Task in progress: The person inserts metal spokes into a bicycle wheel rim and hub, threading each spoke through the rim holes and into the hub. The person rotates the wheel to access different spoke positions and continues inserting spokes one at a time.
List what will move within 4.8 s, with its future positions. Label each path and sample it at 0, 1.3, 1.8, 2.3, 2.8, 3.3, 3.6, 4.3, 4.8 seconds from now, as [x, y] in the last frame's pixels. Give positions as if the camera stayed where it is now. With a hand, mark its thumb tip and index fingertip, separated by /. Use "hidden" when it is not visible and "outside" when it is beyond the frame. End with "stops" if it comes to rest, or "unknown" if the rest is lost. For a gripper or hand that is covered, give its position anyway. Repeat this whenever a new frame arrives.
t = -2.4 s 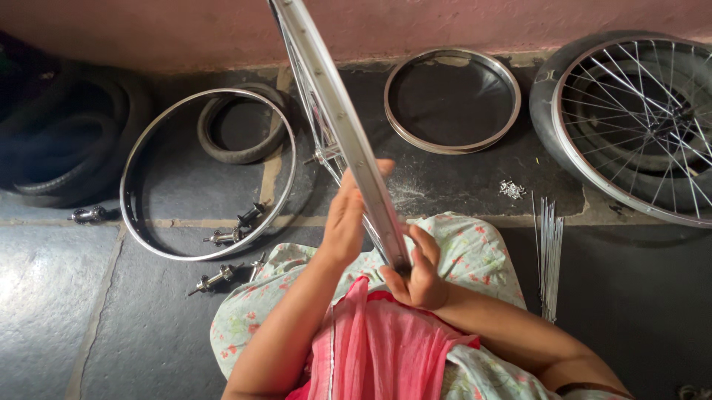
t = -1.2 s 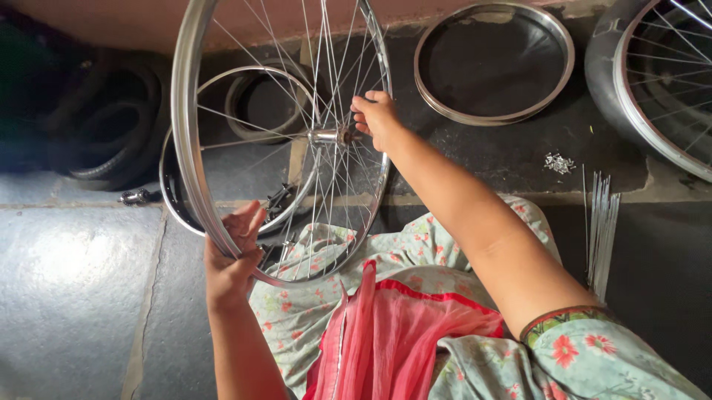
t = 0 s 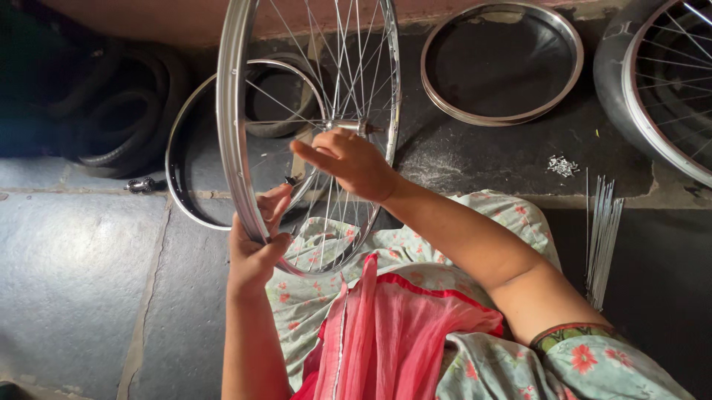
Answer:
silver spoked bicycle wheel without tyre: [323, 128] [335, 122] [337, 127] [344, 126] [341, 127] [345, 115] [347, 114] [358, 85] [363, 106]
left hand: [286, 240]/[269, 202] [309, 260]/[300, 225] [318, 242]/[272, 191] [313, 233]/[310, 184] [303, 255]/[299, 206] [299, 237]/[299, 185] [294, 232]/[295, 182] [363, 133]/[355, 96] [430, 176]/[414, 152]
right hand: [325, 159]/[294, 146] [341, 129]/[337, 122] [337, 143]/[334, 139] [351, 180]/[347, 166] [538, 183]/[554, 169] [559, 181]/[567, 179] [558, 181]/[561, 181] [489, 201]/[486, 202] [415, 271]/[413, 264]

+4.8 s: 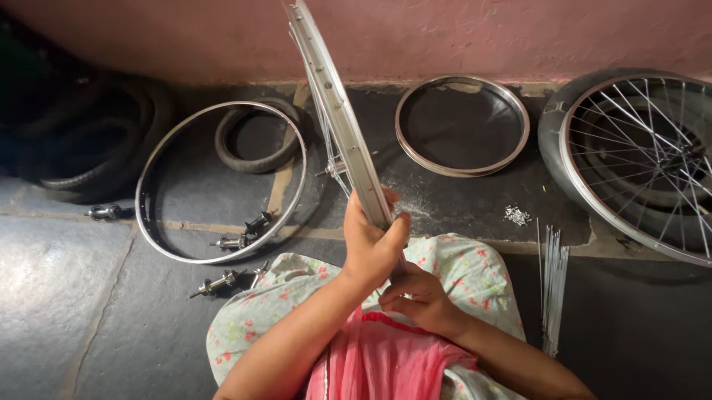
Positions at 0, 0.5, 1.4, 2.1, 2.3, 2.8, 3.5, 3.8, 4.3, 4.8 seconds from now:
silver spoked bicycle wheel without tyre: [345, 153] [361, 152] [357, 159] [356, 158] [356, 157] [355, 154] [343, 155] [343, 160] stops
left hand: [402, 219]/[388, 196] [389, 193]/[397, 194] [378, 203]/[387, 202] [382, 201]/[392, 192] [382, 199]/[390, 193] [382, 199]/[390, 195] [370, 202]/[382, 202] [368, 208]/[376, 205] [369, 211]/[376, 205] [369, 204]/[381, 193]
right hand: [386, 310]/[384, 303] [387, 315]/[385, 310] [441, 248]/[441, 242] [393, 207]/[386, 196] [390, 205]/[391, 197] [390, 209]/[386, 198] [389, 241]/[380, 219] [390, 284]/[381, 276] stops

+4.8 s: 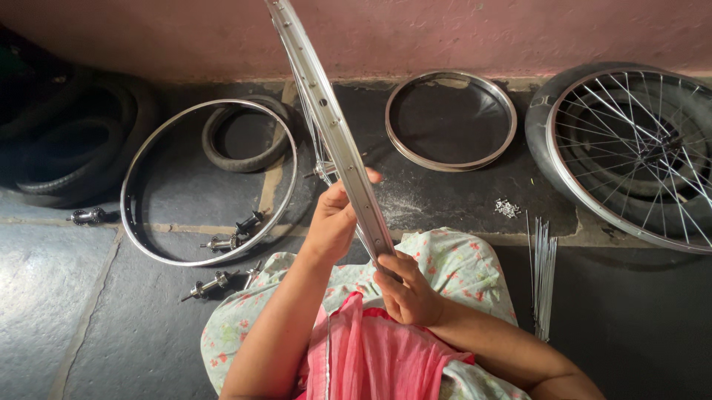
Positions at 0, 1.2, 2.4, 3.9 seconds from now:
silver spoked bicycle wheel without tyre: [337, 156] [332, 149] [297, 156] [294, 138]
left hand: [361, 201]/[373, 189] [335, 194]/[352, 168] [220, 252]/[219, 205] [180, 165]/[187, 118]
right hand: [384, 282]/[377, 275] [369, 276]/[369, 270] [344, 135]/[353, 125] [520, 250]/[525, 241]

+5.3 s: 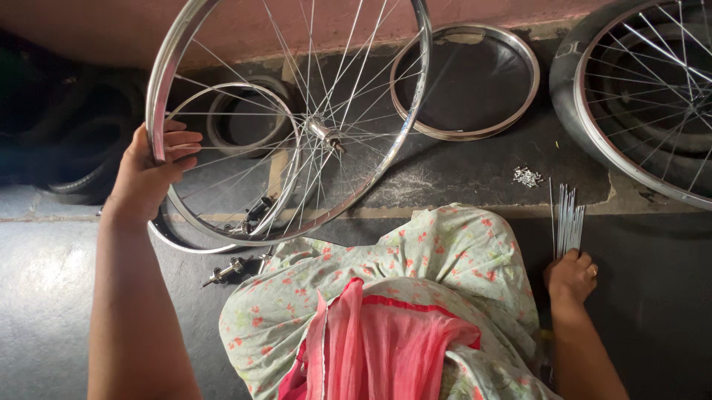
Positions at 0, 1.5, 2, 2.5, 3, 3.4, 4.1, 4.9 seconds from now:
silver spoked bicycle wheel without tyre: [303, 122] [301, 128] [310, 136] [309, 134] [317, 136] [314, 144] [297, 155] [298, 136]
left hand: [182, 172]/[180, 124] [242, 180]/[245, 164] [258, 209]/[258, 190] [264, 229]/[260, 208] [292, 251]/[281, 241] [290, 223]/[255, 175] [279, 272]/[273, 240] [264, 250]/[256, 232]
right hand: [559, 252]/[573, 244] [308, 144]/[275, 125] [305, 152]/[284, 135] [305, 145]/[307, 132] [322, 132]/[316, 134] [317, 154]/[312, 157] [503, 177]/[517, 165] [518, 185]/[531, 175]

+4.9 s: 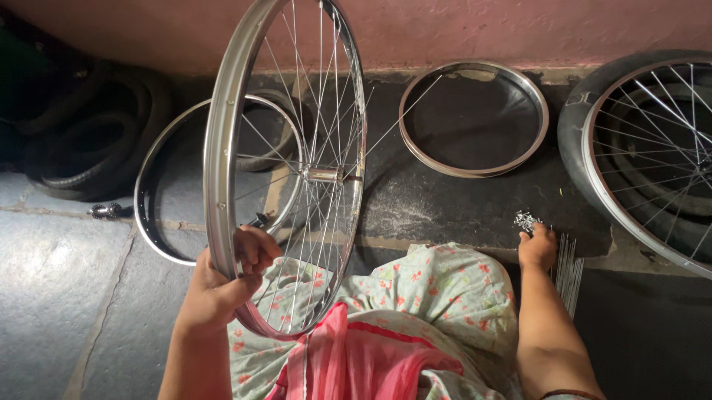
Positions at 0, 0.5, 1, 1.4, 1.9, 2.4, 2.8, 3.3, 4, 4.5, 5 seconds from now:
silver spoked bicycle wheel without tyre: [300, 169] [300, 167] [298, 167] [311, 149] [342, 168] [351, 162] [346, 168] [340, 170] [330, 175] stops
left hand: [253, 284]/[247, 265] [244, 285]/[236, 266] [248, 275]/[238, 258] [325, 191]/[320, 168] [352, 248]/[375, 223] [391, 217]/[392, 222] [376, 228]/[387, 226] stops
right hand: [520, 226]/[533, 216] [523, 222]/[532, 211] [524, 236]/[523, 233] [436, 244]/[433, 239] [380, 320]/[380, 316] [379, 319]/[378, 317] [381, 329]/[381, 326] [439, 262]/[434, 253] [380, 244]/[375, 240] [381, 248]/[374, 242] [379, 247]/[367, 240]

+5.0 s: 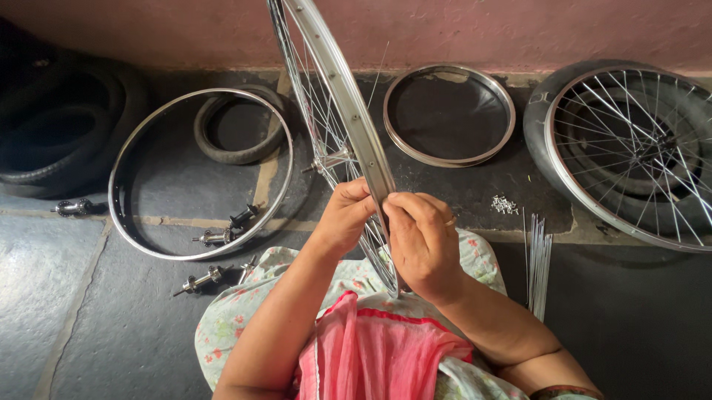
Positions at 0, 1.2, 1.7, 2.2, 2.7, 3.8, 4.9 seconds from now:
silver spoked bicycle wheel without tyre: [342, 150] [339, 149] [339, 149] [339, 150] [293, 149] [289, 152] [306, 151]
left hand: [381, 199]/[389, 197] [375, 207]/[388, 211] [372, 207]/[384, 216] [374, 202]/[386, 205] [261, 248]/[249, 201] [245, 254]/[232, 220] [270, 287]/[260, 253]
right hand: [394, 210]/[387, 200] [401, 250]/[410, 234] [401, 265]/[407, 248] [398, 264]/[404, 246] [332, 271]/[322, 239] [296, 180]/[261, 167] [314, 158]/[309, 161]

